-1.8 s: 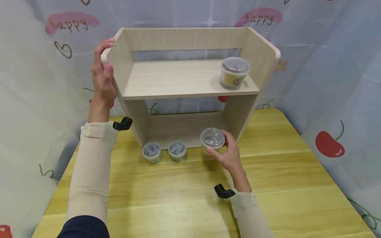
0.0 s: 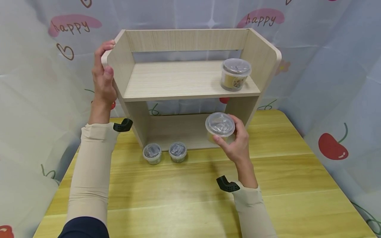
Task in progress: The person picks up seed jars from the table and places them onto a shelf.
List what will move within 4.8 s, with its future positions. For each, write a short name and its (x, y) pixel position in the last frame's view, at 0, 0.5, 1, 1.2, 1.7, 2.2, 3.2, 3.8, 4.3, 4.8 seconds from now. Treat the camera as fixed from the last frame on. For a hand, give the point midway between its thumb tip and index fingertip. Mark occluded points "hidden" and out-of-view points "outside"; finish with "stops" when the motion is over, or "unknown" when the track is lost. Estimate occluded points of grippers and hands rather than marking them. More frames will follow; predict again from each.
large clear jar of yellow seeds: (220, 128) (220, 124) (219, 118) (217, 116) (216, 109) (212, 103) (205, 95) (204, 92) (202, 88) (201, 85)
right hand: (223, 126) (222, 122) (222, 117) (220, 114) (219, 106) (215, 100) (209, 92) (207, 89) (205, 85) (203, 82)

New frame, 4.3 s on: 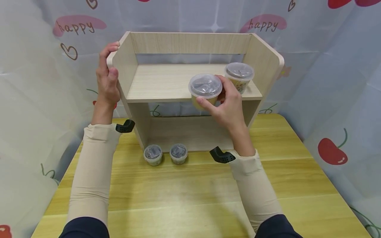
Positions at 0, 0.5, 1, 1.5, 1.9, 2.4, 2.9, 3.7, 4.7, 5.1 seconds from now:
large clear jar of yellow seeds: (205, 91) (204, 88) (201, 85) (199, 83) (198, 81) (197, 80) stops
right hand: (208, 88) (206, 85) (204, 83) (202, 79) (201, 78) (200, 76) (199, 75) (203, 76) (212, 86) (213, 91)

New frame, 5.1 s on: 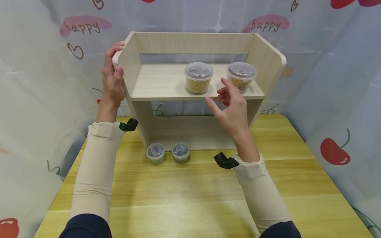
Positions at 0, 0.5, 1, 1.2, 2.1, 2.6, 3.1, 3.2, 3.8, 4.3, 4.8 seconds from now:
right hand: (216, 90) (212, 105) (210, 117) (207, 121) (197, 137) (192, 141) (192, 143) (192, 143) (190, 146) (188, 147) (186, 149)

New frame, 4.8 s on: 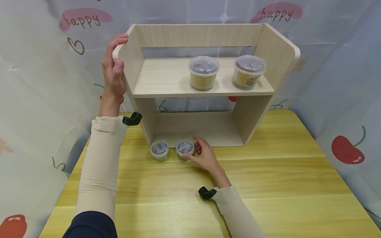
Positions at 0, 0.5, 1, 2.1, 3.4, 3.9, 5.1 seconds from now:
small clear seed jar: (185, 149) (185, 149) (185, 150) (186, 149) (196, 145) (201, 142) (214, 137)
right hand: (191, 146) (188, 148) (187, 149) (188, 148) (197, 145) (202, 142) (215, 137)

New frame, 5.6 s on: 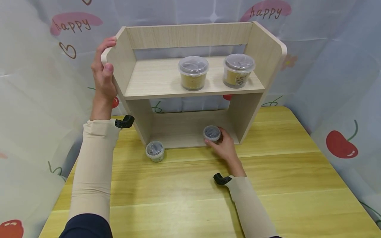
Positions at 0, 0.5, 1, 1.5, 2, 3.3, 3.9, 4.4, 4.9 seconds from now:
right hand: (213, 135) (215, 133) (216, 132) (217, 133) (221, 136) (211, 150) (205, 152) (199, 151) (194, 151)

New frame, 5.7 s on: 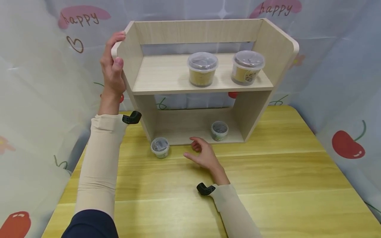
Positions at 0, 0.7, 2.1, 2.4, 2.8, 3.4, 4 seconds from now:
right hand: (189, 146) (183, 146) (176, 148) (175, 147) (172, 147) (168, 147) (164, 148)

